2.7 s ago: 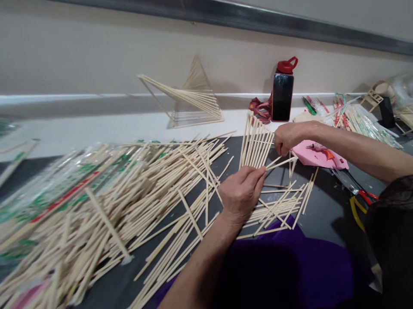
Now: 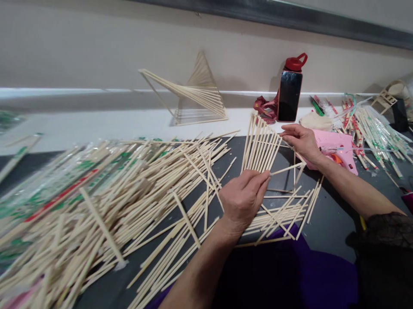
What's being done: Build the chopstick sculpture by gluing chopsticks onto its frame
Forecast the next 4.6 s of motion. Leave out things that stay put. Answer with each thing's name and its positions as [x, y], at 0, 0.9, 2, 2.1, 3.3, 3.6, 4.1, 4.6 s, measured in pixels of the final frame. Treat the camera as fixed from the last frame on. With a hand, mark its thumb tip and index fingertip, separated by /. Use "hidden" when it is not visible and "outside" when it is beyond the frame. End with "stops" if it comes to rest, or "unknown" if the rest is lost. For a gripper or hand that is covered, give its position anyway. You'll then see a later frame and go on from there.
single wooden chopstick: [274, 154] [274, 155] [272, 154] [272, 154] [269, 170] [270, 170] [269, 169] [266, 165]
right hand: [199, 142]/[197, 133] [198, 142]/[198, 143] [198, 144]/[195, 143] [198, 144]/[195, 143] [199, 145]/[195, 145] [200, 143]/[197, 147] [197, 141]/[198, 149] [198, 141]/[199, 150]

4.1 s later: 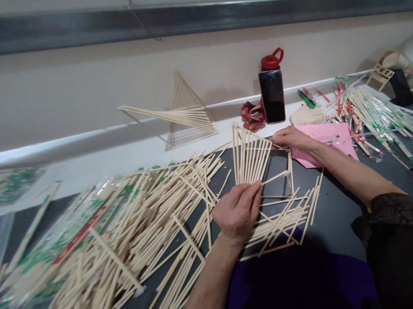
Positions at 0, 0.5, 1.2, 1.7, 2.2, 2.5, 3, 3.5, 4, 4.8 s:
single wooden chopstick: [267, 160] [264, 156] [264, 156] [264, 159] [262, 162] [262, 161] [261, 156] [259, 155] [258, 153] [262, 156]
left hand: [177, 188]/[178, 185] [176, 187]/[174, 185] [174, 186]/[176, 187] [171, 188]/[172, 187] [162, 188]/[165, 187] [161, 188]/[164, 187] [157, 189]/[158, 189] [153, 190]/[157, 188] [150, 184]/[153, 184] [152, 182]/[153, 182]
right hand: [187, 143]/[191, 151] [188, 144]/[192, 152] [188, 144]/[191, 152] [190, 147]/[192, 151] [194, 149]/[196, 151] [195, 150]/[198, 152] [196, 155]/[197, 156] [195, 157]/[197, 159] [196, 158]/[198, 159] [198, 158]/[196, 160]

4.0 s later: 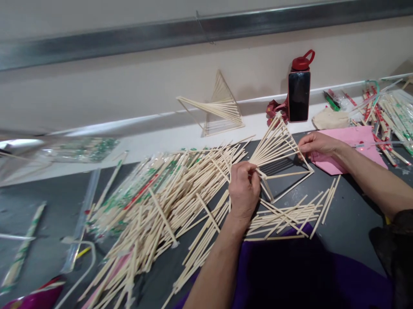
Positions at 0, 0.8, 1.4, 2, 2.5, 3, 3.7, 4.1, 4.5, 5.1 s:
fan-shaped chopstick sculpture with open frame: [279, 158] [284, 162] [284, 161] [284, 161] [286, 164] [293, 167] [312, 170] [312, 170] [312, 170] [286, 150]
single wooden chopstick: [279, 159] [283, 162] [283, 162] [283, 162] [283, 166] [290, 169] [308, 167] [308, 167] [308, 167] [292, 153]
left hand: [171, 172]/[174, 172] [173, 171]/[174, 171] [172, 171]/[175, 171] [172, 171]/[175, 170] [173, 170]/[175, 170] [174, 170]/[175, 169] [168, 178]/[160, 168] [245, 199]/[253, 181] [166, 187]/[169, 180] [179, 172]/[176, 174]
right hand: [215, 154]/[215, 157] [217, 155]/[214, 157] [215, 157]/[215, 158] [215, 156]/[215, 157] [229, 121]/[224, 115] [292, 56]/[255, 98] unknown

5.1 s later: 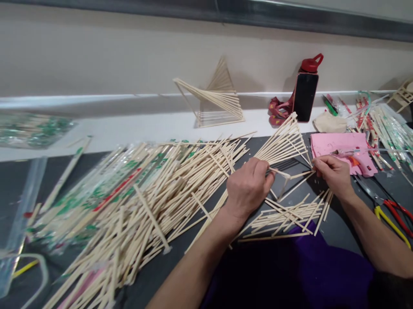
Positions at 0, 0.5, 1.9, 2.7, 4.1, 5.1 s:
fan-shaped chopstick sculpture with open frame: [287, 155] [288, 172] [293, 196] [286, 191] [291, 188] [291, 188]
single wooden chopstick: [287, 158] [289, 175] [293, 195] [287, 190] [303, 163] [317, 209]
left hand: [187, 170]/[184, 172] [182, 176]/[188, 169] [209, 173]/[205, 168] [205, 159]/[204, 154] [188, 148]/[181, 148] [241, 178]/[232, 183]
right hand: [230, 164]/[228, 167] [225, 157]/[221, 154] [209, 155]/[204, 156] [211, 151]/[216, 158] [233, 125]/[233, 130] [240, 155]/[235, 160]

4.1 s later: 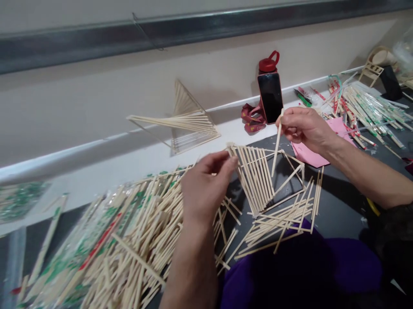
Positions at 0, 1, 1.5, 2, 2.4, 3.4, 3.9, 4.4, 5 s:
fan-shaped chopstick sculpture with open frame: [264, 176] [264, 176] [264, 176] [265, 177] [262, 174] [267, 188] [271, 173] [262, 166] [260, 166]
single wooden chopstick: [277, 143] [309, 200] [221, 169] [215, 169] [216, 166] [203, 174] [222, 156] [216, 156] [216, 156]
pink hot glue gun: [336, 140] [336, 140] [336, 140] [336, 140] [336, 140] [336, 140] [359, 145] [348, 132] [305, 116]
left hand: [157, 160]/[153, 160] [204, 183]/[200, 188] [145, 166]/[142, 168] [156, 161]/[151, 157] [159, 161]/[157, 161] [161, 160]/[156, 159] [161, 151]/[158, 149] [156, 153]/[153, 156] [155, 155]/[152, 159]
right hand: [194, 126]/[196, 130] [193, 161]/[192, 166] [229, 167]/[239, 173] [190, 154]/[186, 156] [192, 153]/[184, 158] [248, 183]/[248, 187] [253, 147]/[259, 148] [257, 142]/[264, 146] [216, 132]/[212, 129]

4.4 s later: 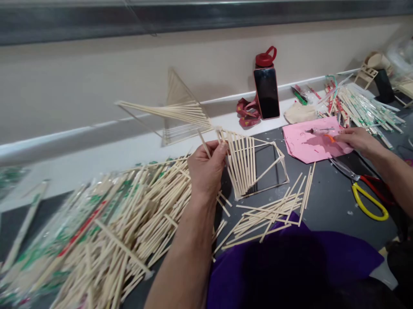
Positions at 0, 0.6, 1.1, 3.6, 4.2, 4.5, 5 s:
fan-shaped chopstick sculpture with open frame: [251, 163] [250, 163] [259, 173] stops
single wooden chopstick: [208, 152] [208, 152] [190, 149] [277, 86] [297, 115] [311, 131] [226, 153]
pink hot glue gun: [330, 132] [285, 110] [276, 115] outside [401, 69] [381, 52] hidden
left hand: [148, 146]/[145, 149] [146, 148]/[144, 151] [132, 144]/[126, 144] [204, 90]/[202, 93] [238, 116]/[229, 120] [257, 125]/[237, 131] [198, 147]/[193, 136]
right hand: [249, 142]/[256, 145] [207, 127]/[204, 125] [201, 138]/[201, 134] [279, 85]/[281, 81] [273, 81]/[262, 81] [231, 66]/[212, 72] [210, 145]/[210, 143]

